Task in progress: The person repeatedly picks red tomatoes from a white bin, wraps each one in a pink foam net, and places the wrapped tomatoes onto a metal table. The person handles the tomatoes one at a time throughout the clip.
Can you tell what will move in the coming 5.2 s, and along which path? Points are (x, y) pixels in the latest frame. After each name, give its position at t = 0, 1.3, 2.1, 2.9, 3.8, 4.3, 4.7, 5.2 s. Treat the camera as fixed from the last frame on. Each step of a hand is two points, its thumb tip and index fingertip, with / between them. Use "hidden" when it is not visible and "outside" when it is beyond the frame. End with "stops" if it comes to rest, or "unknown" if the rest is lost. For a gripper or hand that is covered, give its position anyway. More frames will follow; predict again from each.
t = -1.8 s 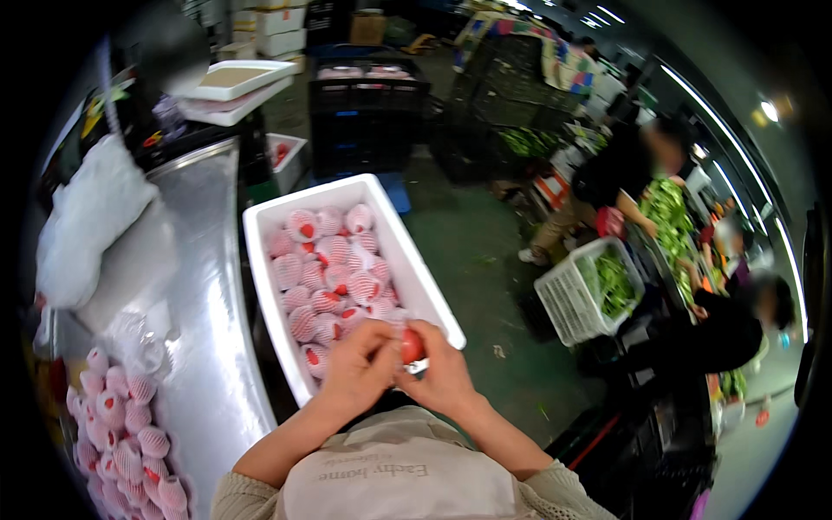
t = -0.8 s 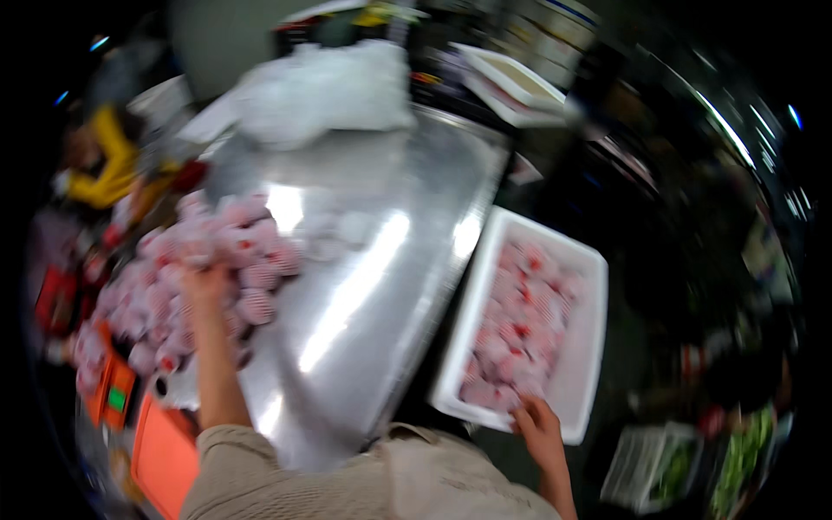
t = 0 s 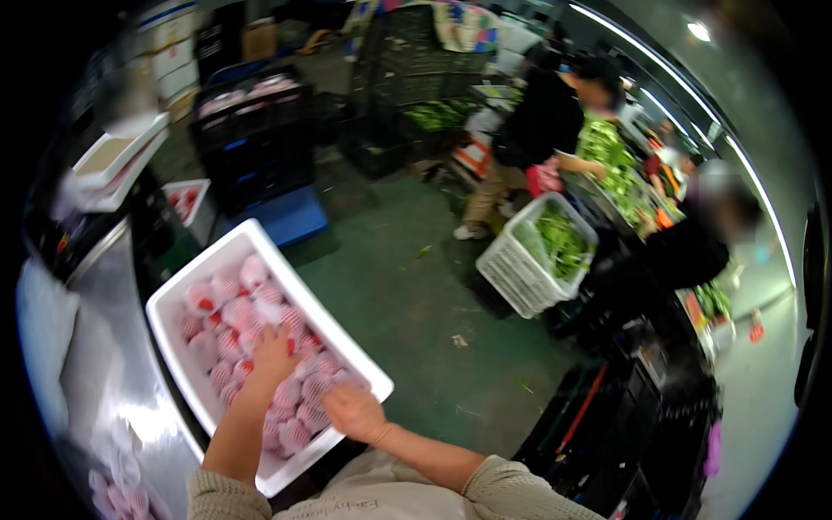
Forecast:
red tomato in foam net: hidden (285, 421) (282, 430) (284, 433) (227, 446) (111, 497) hidden hidden
left hand: (296, 356)/(286, 328) (262, 419)/(257, 407) (243, 412)/(263, 391) (272, 434)/(262, 402) (220, 457)/(234, 430) unknown
right hand: (329, 406)/(328, 402) (297, 427)/(286, 390) (310, 455)/(290, 438) (333, 414)/(321, 402) outside unknown

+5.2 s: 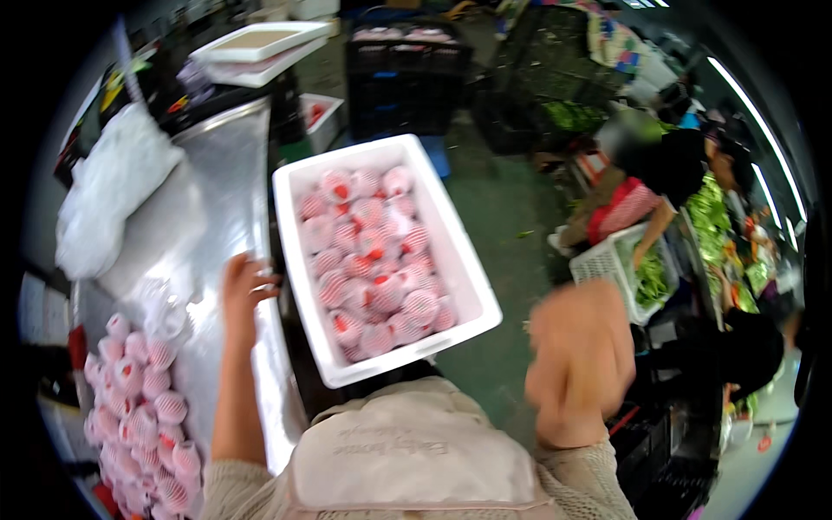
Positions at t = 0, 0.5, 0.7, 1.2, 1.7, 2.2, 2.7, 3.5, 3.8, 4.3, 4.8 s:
red tomato: (420, 307) (418, 309) (417, 310) (410, 318) (421, 311) (403, 344) (417, 324) (372, 309) (364, 303) (403, 333) (389, 326)
pale pink foam net: (420, 307) (418, 309) (417, 310) (411, 316) (427, 299) (406, 315) (419, 297) (426, 326) (422, 332) (430, 311) (388, 325)
left hand: (252, 287)/(243, 268) (421, 319)/(424, 299) (419, 329)/(425, 307) (394, 305)/(404, 296) (405, 322)/(395, 291) (378, 316)/(378, 318) (388, 326)/(376, 300) (347, 290)/(391, 275) (345, 287)/(392, 280) (410, 339)/(391, 290) (385, 324)/(372, 293)
right hand: (523, 328)/(522, 326) (456, 327)/(454, 322) (451, 327)/(450, 322) (420, 338)/(430, 300) (436, 312)/(435, 288) (422, 323)/(407, 311) (453, 294)/(430, 283) (464, 296)/(436, 292) (471, 300)/(439, 298) (457, 299)/(442, 294) (389, 333)/(397, 327)

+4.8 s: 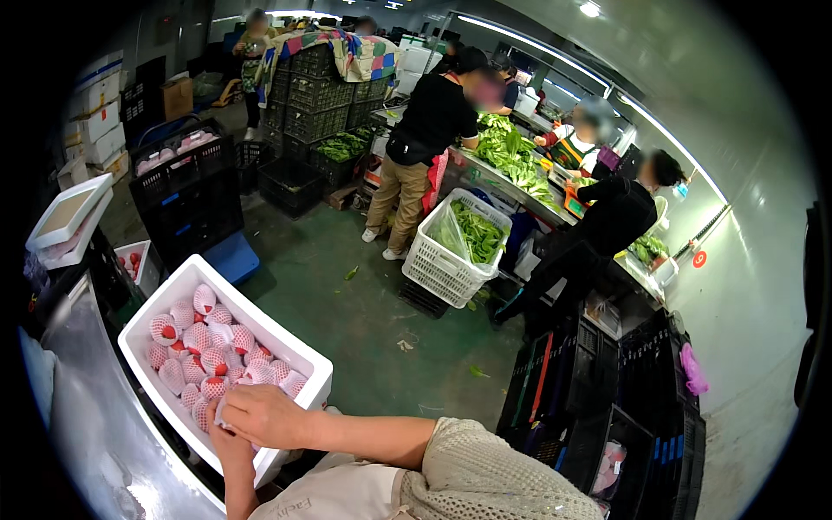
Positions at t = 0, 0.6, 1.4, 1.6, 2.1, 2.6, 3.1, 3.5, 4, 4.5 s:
red tomato: (229, 413) (171, 420) hidden hidden hidden hidden hidden hidden hidden hidden
pale pink foam net: (227, 413) (168, 418) hidden hidden hidden hidden hidden hidden hidden hidden
red tomato in foam net: hidden hidden hidden hidden hidden (255, 376) (263, 385) (256, 404) (240, 394) (263, 414)
left hand: (243, 414)/(223, 395) (166, 438)/(171, 425) unknown
right hand: (236, 419)/(236, 411) (258, 416)/(246, 397) (271, 366)/(264, 351) (277, 269)/(285, 222) (290, 355)/(282, 328) (308, 396)/(296, 376) (274, 404)/(265, 361) (266, 406)/(254, 381) (255, 416)/(243, 378) (272, 396)/(251, 388)

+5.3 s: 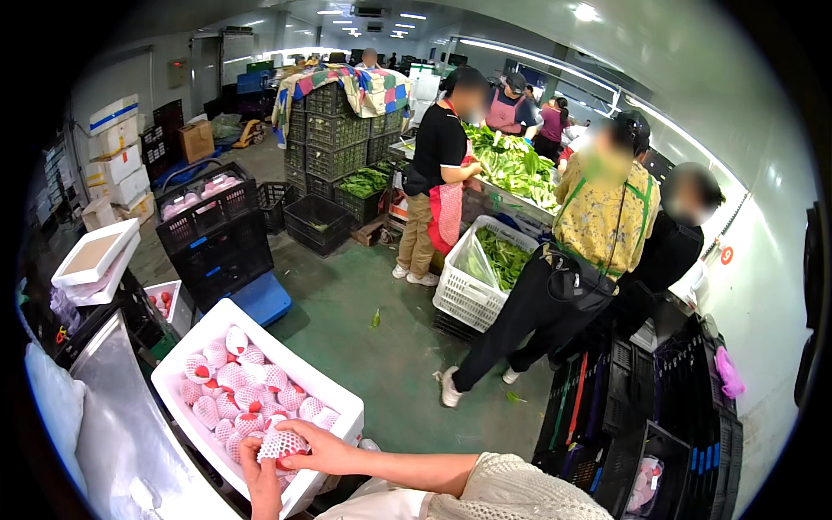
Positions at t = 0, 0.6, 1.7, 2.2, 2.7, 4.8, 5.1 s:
red tomato in foam net: (282, 447) (279, 458) (279, 436) (277, 429) (269, 444) hidden hidden
left hand: (271, 457)/(260, 440) (271, 459)/(269, 442) (260, 449)/(256, 434) (272, 455)/(267, 451) (245, 453)/(263, 432) (160, 465)/(158, 459) (279, 465)/(263, 449)
right hand: (287, 463)/(279, 428) (291, 475)/(271, 436) (280, 448)/(275, 413) (281, 441)/(276, 403) (285, 464)/(259, 424) (324, 437)/(328, 433) (303, 448)/(306, 444)

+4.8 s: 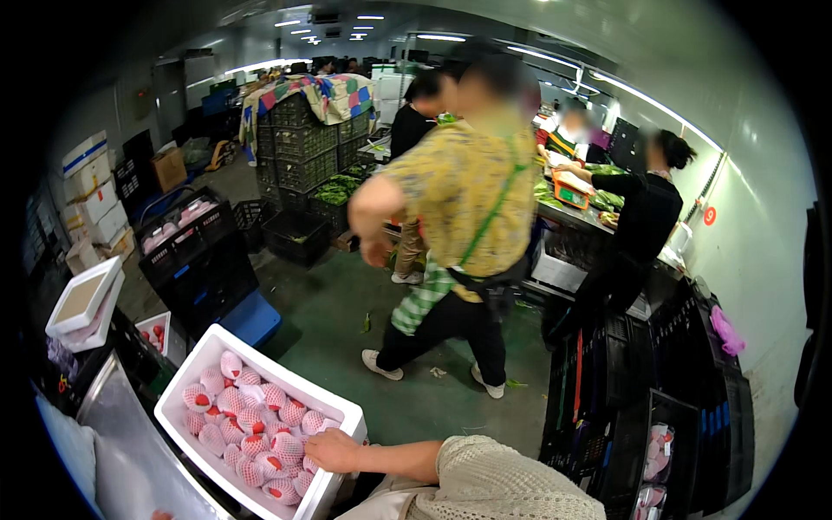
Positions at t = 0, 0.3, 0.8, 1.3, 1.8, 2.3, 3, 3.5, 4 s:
red tomato in foam net: hidden hidden hidden hidden (272, 449) (253, 455) (235, 458) (251, 458) (267, 471)
left hand: (172, 507)/(169, 502) (284, 488)/(266, 475) (310, 489)/(303, 482) (299, 479)/(293, 470) (260, 467)/(248, 441) (246, 473)/(238, 464) (245, 477)/(222, 451) (253, 470)/(236, 455) (254, 470)/(250, 459)
right hand: (321, 453)/(324, 449) (303, 467)/(306, 463) (303, 468)/(307, 463) (304, 467)/(308, 462) (291, 444)/(288, 437) (267, 468)/(248, 428) (261, 472)/(237, 433) (265, 472)/(243, 434) (272, 463)/(247, 439)

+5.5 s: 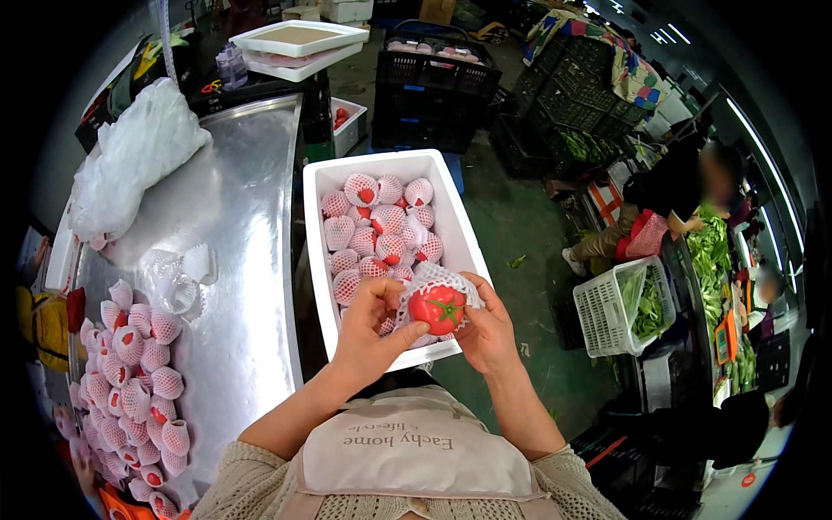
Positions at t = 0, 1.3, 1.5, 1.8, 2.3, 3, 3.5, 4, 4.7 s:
red tomato in foam net: (438, 305) (460, 330) (467, 323) (482, 289) (521, 285) hidden hidden hidden hidden
left hand: (424, 328)/(405, 299) (460, 338)/(455, 315) (469, 339)/(469, 307) (481, 274)/(487, 271) (518, 258)/(522, 269) (450, 147)/(445, 148) (395, 333)/(400, 309) (390, 332)/(393, 319) (414, 327)/(410, 301)
right hand: (464, 302)/(453, 275) (464, 347)/(474, 312) (481, 329)/(480, 309) (505, 299)/(493, 291) (511, 301)/(506, 295) (516, 298)/(510, 294) (458, 293)/(453, 283) (409, 324)/(406, 313) (412, 329)/(421, 291)

